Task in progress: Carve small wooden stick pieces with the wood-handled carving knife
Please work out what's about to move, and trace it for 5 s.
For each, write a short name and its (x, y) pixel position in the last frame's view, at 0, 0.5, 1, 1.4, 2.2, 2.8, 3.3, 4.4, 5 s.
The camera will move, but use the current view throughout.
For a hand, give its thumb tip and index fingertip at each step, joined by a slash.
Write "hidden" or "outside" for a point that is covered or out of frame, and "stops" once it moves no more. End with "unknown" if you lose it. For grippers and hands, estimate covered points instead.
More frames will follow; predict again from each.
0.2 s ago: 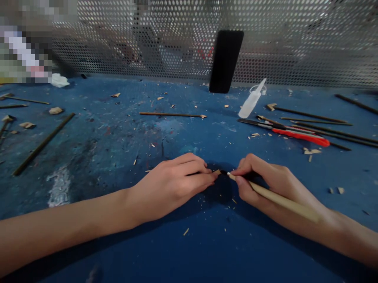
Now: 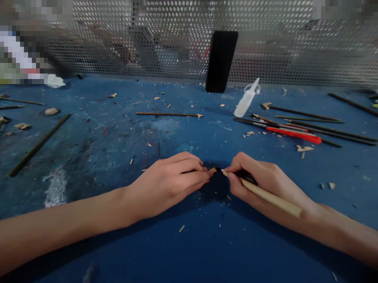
wood-handled carving knife: (262, 193) (262, 194) (267, 187) (267, 195) (265, 193) (265, 182) (263, 183) (265, 168) (267, 171)
small L-shaped wooden piece: (212, 171) (214, 171) (210, 170) (211, 170) (210, 169) (210, 170) (211, 171) (211, 171) (214, 181)
left hand: (206, 183)/(212, 179) (206, 184)/(213, 178) (202, 178)/(212, 173) (203, 178)/(213, 172) (201, 178)/(210, 175) (202, 178)/(212, 175) (202, 179)/(210, 177) (200, 173)/(212, 172) (199, 179)/(215, 181)
right hand: (231, 177)/(235, 182) (231, 179)/(237, 183) (231, 179)/(233, 181) (230, 182)/(233, 184) (231, 178)/(234, 181) (227, 173)/(237, 180) (226, 167)/(241, 178) (228, 168)/(240, 173) (229, 169)/(243, 187)

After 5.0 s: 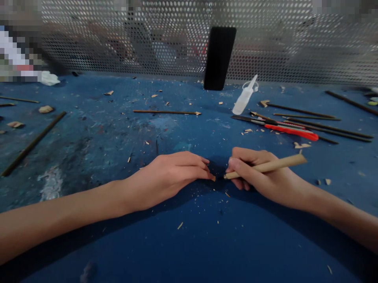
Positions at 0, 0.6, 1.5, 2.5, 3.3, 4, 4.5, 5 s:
wood-handled carving knife: (265, 167) (264, 165) (243, 150) (254, 161) (258, 175) (224, 184) (218, 178) (219, 180)
small L-shaped wooden piece: (212, 178) (212, 178) (212, 177) (206, 175) (208, 172) (207, 172) (206, 172) (203, 173)
left hand: (197, 176)/(213, 178) (195, 175)/(213, 179) (202, 174)/(212, 174) (210, 180)/(208, 166) (211, 177)/(210, 159) (208, 177)/(213, 160) (208, 176)/(212, 159) (189, 135)/(197, 143)
right hand: (226, 166)/(241, 183) (225, 165)/(239, 181) (215, 164)/(231, 175) (221, 171)/(236, 181) (226, 180)/(232, 190) (235, 162)/(279, 198) (230, 139)/(273, 173) unknown

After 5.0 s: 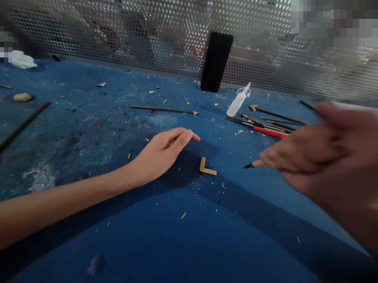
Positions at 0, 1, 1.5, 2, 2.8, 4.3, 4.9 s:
wood-handled carving knife: (225, 173) (226, 176) (223, 178) (225, 181) (248, 161) (230, 174) (233, 170)
small L-shaped wooden piece: (206, 168) (210, 173) (209, 171) (208, 171) (217, 162) (213, 170) (213, 170)
left hand: (195, 134)/(199, 141) (210, 175)/(214, 165) (209, 175)/(214, 164) (210, 158)/(212, 150) (199, 141)/(203, 139) (207, 169)/(216, 161) (207, 169)/(216, 162)

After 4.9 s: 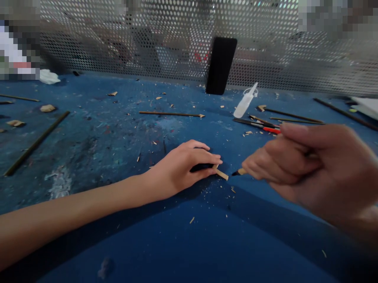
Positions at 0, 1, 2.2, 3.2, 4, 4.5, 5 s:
wood-handled carving knife: (242, 171) (277, 171) (275, 165) (279, 173) (274, 165) (278, 161) (273, 165)
left hand: (214, 171)/(223, 164) (211, 173)/(222, 166) (213, 176)/(221, 170) (218, 179)/(223, 174) (217, 175)/(223, 172) stops
right hand: (261, 131)/(297, 168) (243, 156)/(242, 179) (238, 163)/(246, 179) (240, 164)/(250, 179) (233, 166)/(248, 175) (238, 160)/(252, 175) (235, 168)/(249, 177)

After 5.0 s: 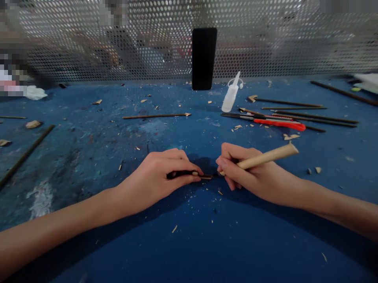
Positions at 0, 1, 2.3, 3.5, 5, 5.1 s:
wood-handled carving knife: (258, 160) (259, 158) (256, 151) (256, 159) (254, 163) (255, 166)
small L-shaped wooden piece: (201, 177) (201, 177) (198, 166) (205, 174) stops
left hand: (198, 176)/(206, 173) (197, 175)/(205, 173) (196, 170)/(202, 161) (198, 177)/(205, 173) stops
right hand: (217, 168)/(233, 176) (217, 163)/(235, 173) (219, 153)/(232, 168) (214, 160)/(234, 175) (210, 164)/(230, 178) (210, 166)/(230, 178)

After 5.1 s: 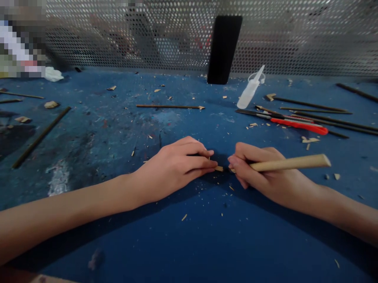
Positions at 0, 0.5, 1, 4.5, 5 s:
left hand: (211, 170)/(217, 167) (212, 170)/(218, 167) (210, 171)/(216, 168) (355, 142)/(289, 157) unknown
right hand: (226, 161)/(245, 175) (226, 159)/(246, 174) (228, 157)/(246, 175) (231, 170)/(213, 154) (229, 170)/(216, 166)

